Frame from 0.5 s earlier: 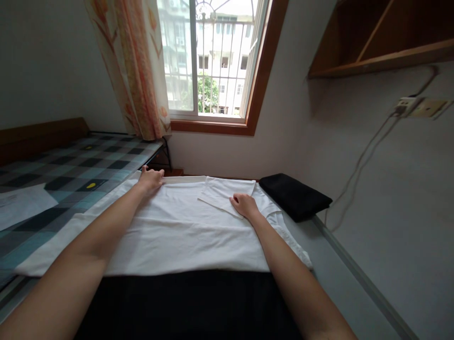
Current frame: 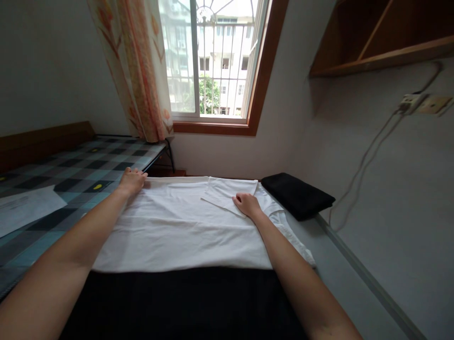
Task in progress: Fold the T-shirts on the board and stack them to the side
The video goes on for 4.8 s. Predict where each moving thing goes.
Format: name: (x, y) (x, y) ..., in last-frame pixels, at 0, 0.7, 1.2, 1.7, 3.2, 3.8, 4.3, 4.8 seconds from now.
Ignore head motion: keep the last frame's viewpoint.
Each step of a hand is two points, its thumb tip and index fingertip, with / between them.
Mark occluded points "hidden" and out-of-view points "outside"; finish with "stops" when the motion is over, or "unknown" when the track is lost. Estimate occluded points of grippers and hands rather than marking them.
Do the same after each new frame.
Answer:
left hand: (142, 183)/(145, 182) (119, 171)/(118, 171) (118, 197)/(120, 194) (120, 200)/(121, 195) (107, 183)/(111, 180) (95, 181)/(101, 178) (110, 217)/(116, 212) (166, 214)/(172, 209)
right hand: (234, 197)/(236, 202) (234, 197)/(236, 202) (234, 197)/(236, 202) (235, 196)/(235, 196) (249, 181)/(247, 181) (257, 192)/(253, 189) (248, 211)/(248, 209) (230, 213)/(231, 210)

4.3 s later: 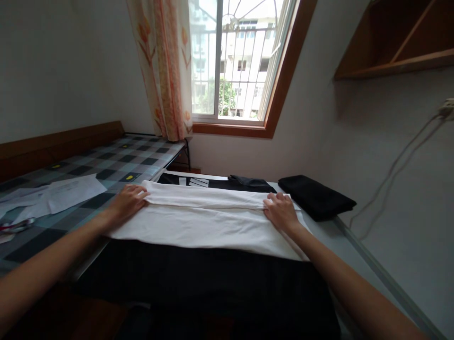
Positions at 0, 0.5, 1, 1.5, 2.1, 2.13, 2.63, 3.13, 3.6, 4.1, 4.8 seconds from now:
white T-shirt: (207, 217) (209, 217) (199, 215) (198, 213) (198, 213) (198, 213) (200, 214) (202, 215) (209, 217) stops
left hand: (147, 201)/(150, 198) (192, 203)/(196, 200) (227, 206)/(230, 206) (226, 204)/(231, 198) (231, 207)/(231, 205) (231, 207)/(231, 205) (230, 211)/(230, 213) (228, 215)/(228, 214) (173, 199)/(176, 198) (128, 202)/(130, 203) (197, 212)/(199, 212)
right hand: (266, 207)/(266, 206) (248, 208)/(248, 205) (285, 211)/(281, 205) (290, 205)/(287, 203) (293, 214)/(288, 212) (294, 214)/(290, 212) (297, 221)/(292, 219) (272, 217)/(280, 221) (271, 220)/(279, 222) (276, 223)/(280, 222) (292, 220)/(290, 220)

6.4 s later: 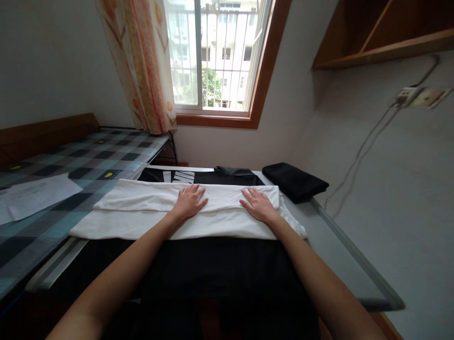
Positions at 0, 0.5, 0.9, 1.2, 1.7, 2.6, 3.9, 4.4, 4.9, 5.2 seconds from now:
white T-shirt: (195, 211) (195, 211) (198, 211) (197, 210) (198, 210) (207, 210) (222, 211) (220, 211) stops
right hand: (241, 200)/(243, 190) (248, 196)/(254, 188) (248, 197)/(254, 188) (249, 198)/(254, 189) (249, 197)/(254, 189) (249, 198)/(254, 189) (250, 198)/(254, 190) (272, 190)/(275, 188) (274, 195)/(283, 200) (273, 197)/(279, 195)

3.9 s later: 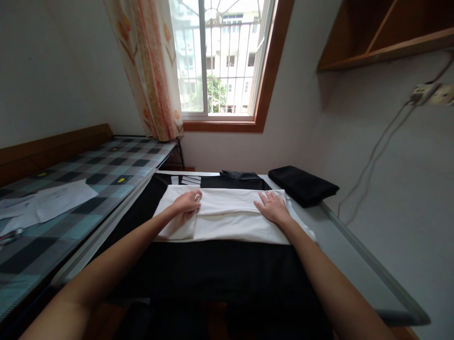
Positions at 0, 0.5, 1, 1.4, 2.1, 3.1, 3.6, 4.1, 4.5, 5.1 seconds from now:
white T-shirt: (228, 214) (226, 215) (225, 215) (223, 215) (222, 207) (223, 204) stops
left hand: (199, 205)/(202, 197) (170, 190)/(163, 193) (174, 191)/(170, 194) (175, 194)/(170, 191) (196, 188)/(189, 190) (199, 200)/(195, 193) (198, 199)/(198, 198) (199, 202)/(199, 200) (198, 190)/(199, 190) (205, 199)/(204, 190)
right hand: (256, 202)/(260, 194) (279, 193)/(282, 192) (281, 198)/(291, 204) (280, 200)/(287, 199) (262, 196)/(268, 188) (253, 196)/(253, 191) stops

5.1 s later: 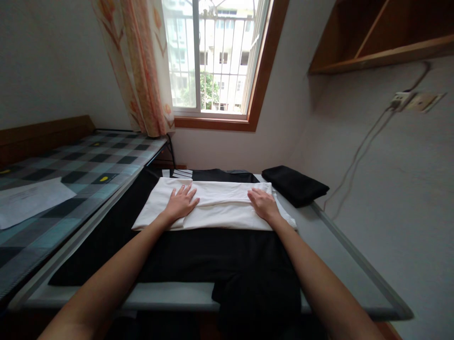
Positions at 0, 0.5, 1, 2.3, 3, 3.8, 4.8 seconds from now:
white T-shirt: (214, 204) (215, 205) (215, 204) (215, 204) (203, 203) (198, 200) (195, 200)
left hand: (198, 199)/(197, 190) (198, 199)/(196, 190) (198, 199)/(196, 191) (198, 199)/(196, 191) (198, 198)/(197, 191) (213, 222)/(221, 219) (206, 225)/(209, 224)
right hand: (249, 195)/(247, 192) (276, 191)/(279, 201) (274, 197)/(275, 199) (285, 184)/(265, 194) (228, 161)/(225, 182) (227, 181)/(230, 181) (219, 177)/(219, 178)

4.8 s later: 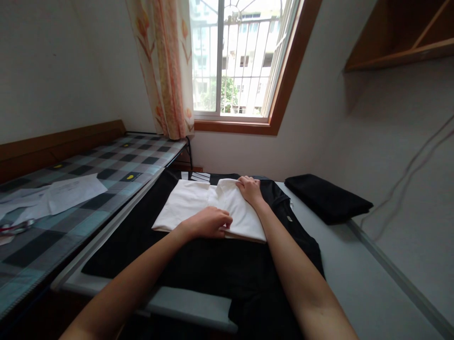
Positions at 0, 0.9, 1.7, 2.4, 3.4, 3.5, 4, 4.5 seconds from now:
left hand: (223, 233)/(225, 233) (226, 211)/(225, 203) (216, 203)/(211, 198) (209, 202)/(208, 203) (215, 240)/(230, 227) (215, 237)/(227, 229) (214, 233)/(222, 233) (217, 237)/(223, 233)
right hand: (237, 183)/(237, 184) (238, 187)/(238, 189) (225, 194)/(225, 186) (225, 194)/(225, 185) (235, 188)/(232, 185) (234, 187)/(231, 185) (234, 185)/(229, 186) (250, 189)/(254, 194)

